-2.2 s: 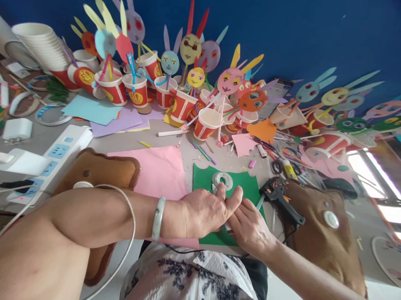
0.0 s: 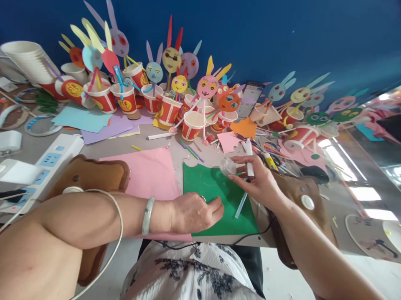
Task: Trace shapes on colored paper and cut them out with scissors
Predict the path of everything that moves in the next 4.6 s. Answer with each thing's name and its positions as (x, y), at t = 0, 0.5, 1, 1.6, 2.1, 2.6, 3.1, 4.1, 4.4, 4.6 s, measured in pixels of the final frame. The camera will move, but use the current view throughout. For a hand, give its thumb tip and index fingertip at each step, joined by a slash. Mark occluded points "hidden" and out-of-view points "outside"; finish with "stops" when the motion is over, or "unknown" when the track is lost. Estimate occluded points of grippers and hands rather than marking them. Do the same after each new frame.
white marker pen: (249, 158) (274, 156) (238, 167) (235, 168) (235, 168) (281, 163) (256, 170) (215, 162) stops
small clear tape roll: (228, 167) (244, 160) (220, 177) stops
left hand: (207, 209)/(218, 207) (206, 224)/(209, 210) (212, 231)/(212, 208) (211, 231)/(212, 204) (212, 232)/(213, 203) stops
right hand: (229, 175)/(236, 164) (244, 167)/(258, 156) (224, 185)/(227, 174) (223, 184)/(226, 176) (224, 184)/(226, 176) (264, 168)/(264, 159) (249, 173)/(241, 156) (207, 169)/(211, 173) stops

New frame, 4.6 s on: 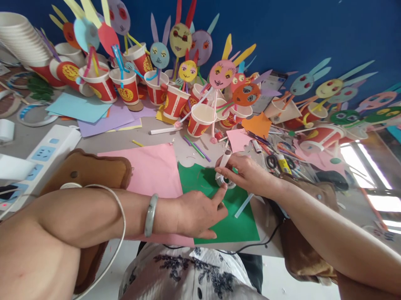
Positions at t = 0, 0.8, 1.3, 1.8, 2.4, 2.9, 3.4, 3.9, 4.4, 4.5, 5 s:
white marker pen: (224, 162) (237, 156) (259, 177) (258, 205) (239, 228) (233, 222) (250, 227) (262, 217) (244, 171) (243, 170) (344, 148)
small clear tape roll: (225, 180) (225, 180) (225, 180) (225, 180) (225, 180) (225, 180) (225, 180) (225, 180) (227, 180) (227, 180) (285, 151)
left hand: (216, 237)/(220, 208) (216, 237)/(219, 208) (217, 238)/(219, 208) (218, 238)/(219, 205) (216, 236)/(234, 194) (216, 238)/(234, 194) (217, 236)/(233, 195) (217, 238)/(233, 196) (217, 240)/(218, 209) stops
right hand: (216, 168)/(219, 172) (229, 157)/(229, 160) (249, 176)/(246, 181) (246, 200)/(244, 197) (241, 233)/(224, 210) (230, 215)/(224, 211) (250, 227)/(232, 207) (257, 213)/(247, 207) (228, 188)/(228, 179) (229, 187)/(229, 178) (278, 159)/(305, 149)

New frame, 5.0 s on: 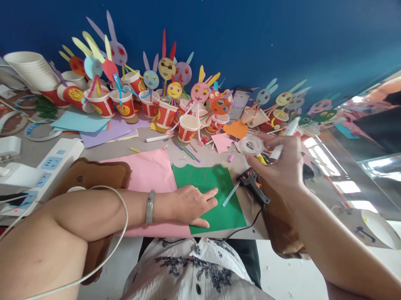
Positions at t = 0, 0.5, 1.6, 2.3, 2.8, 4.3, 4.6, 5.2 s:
white marker pen: (284, 139) (177, 141) (215, 134) (248, 171) (229, 162) (235, 163) (245, 160) (228, 164)
small clear tape roll: (251, 146) (169, 151) (151, 144) stops
small red bottle cap: (206, 140) (206, 140) hidden (229, 178) (215, 171) (216, 169) (220, 166) (209, 171)
green paper sheet: (209, 197) (209, 197) (209, 197) (204, 197) (203, 197) stops
left hand: (208, 228)/(209, 203) (209, 226)/(217, 204) (211, 217)/(209, 204) (211, 215)/(208, 203) (210, 212)/(211, 200) (207, 205)/(211, 199) (208, 207)/(211, 200) (206, 203)/(209, 200)
right hand: (248, 152)/(263, 143) (171, 159)/(169, 153) (203, 141)/(207, 139) (228, 180)/(236, 177) (217, 175)/(219, 170) (219, 173)/(225, 169) (223, 171)/(234, 166) (214, 175)/(219, 172)

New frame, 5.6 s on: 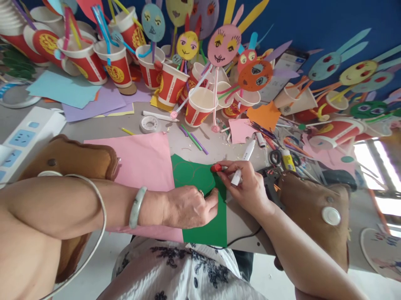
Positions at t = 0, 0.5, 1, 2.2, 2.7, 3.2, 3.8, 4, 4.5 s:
white marker pen: (244, 162) (242, 162) (247, 161) (243, 161) (247, 161) (250, 161) (250, 164) (231, 159) (214, 151)
small red bottle cap: (216, 167) (216, 168) (216, 169) (215, 168) (220, 167) (222, 166) (218, 173) (202, 171) (192, 162)
green paper sheet: (200, 200) (200, 200) (200, 200) (200, 200) (204, 202) (204, 202) (205, 200) (208, 204) (211, 205)
left hand: (206, 207)/(212, 202) (206, 207)/(211, 203) (208, 206)/(213, 202) (206, 205)/(213, 202) (214, 229)/(220, 200) (211, 229)/(222, 199) (191, 259)/(213, 219) (198, 255)/(209, 221) (202, 252)/(211, 219)
right hand: (219, 173)/(227, 172) (220, 173)/(226, 171) (225, 174)/(232, 171) (219, 173)/(228, 172) (225, 173)/(230, 168) (226, 171)/(233, 168) (223, 179)/(229, 175) (208, 177)/(215, 171) (196, 165)/(200, 159)

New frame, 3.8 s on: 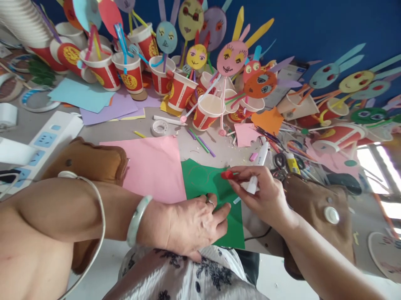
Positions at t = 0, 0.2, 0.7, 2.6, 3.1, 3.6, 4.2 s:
white marker pen: (259, 166) (240, 162) (223, 153) (222, 154) (221, 154) (235, 159) (218, 201)
small red bottle cap: (227, 175) (212, 173) (201, 164) hidden hidden hidden hidden
left hand: (202, 259)/(223, 220) (208, 255)/(218, 222) (213, 251)/(220, 219) (184, 159)/(186, 167) unknown
right hand: (231, 181)/(238, 176) (218, 178)/(225, 172) (205, 166)/(210, 161) (204, 168)/(209, 164) (204, 167)/(208, 162) (225, 174)/(214, 162) (215, 198)/(207, 194)

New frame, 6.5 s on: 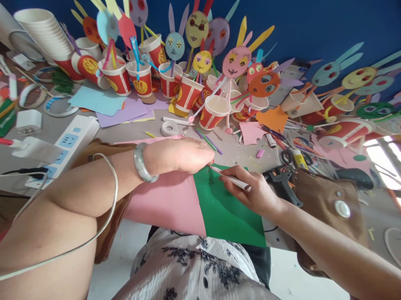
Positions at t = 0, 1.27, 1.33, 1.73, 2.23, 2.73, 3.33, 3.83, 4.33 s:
white marker pen: (232, 178) (239, 158) (239, 157) (238, 153) (230, 138) (205, 132) (203, 134) (215, 136) (233, 141)
right hand: (224, 179)/(222, 176) (229, 155)/(233, 160) (229, 154)/(233, 160) (227, 150)/(231, 156) (222, 136)/(224, 142) (194, 141)/(210, 148) (192, 143)/(214, 151) (204, 139)/(219, 153) (222, 137)/(228, 151)

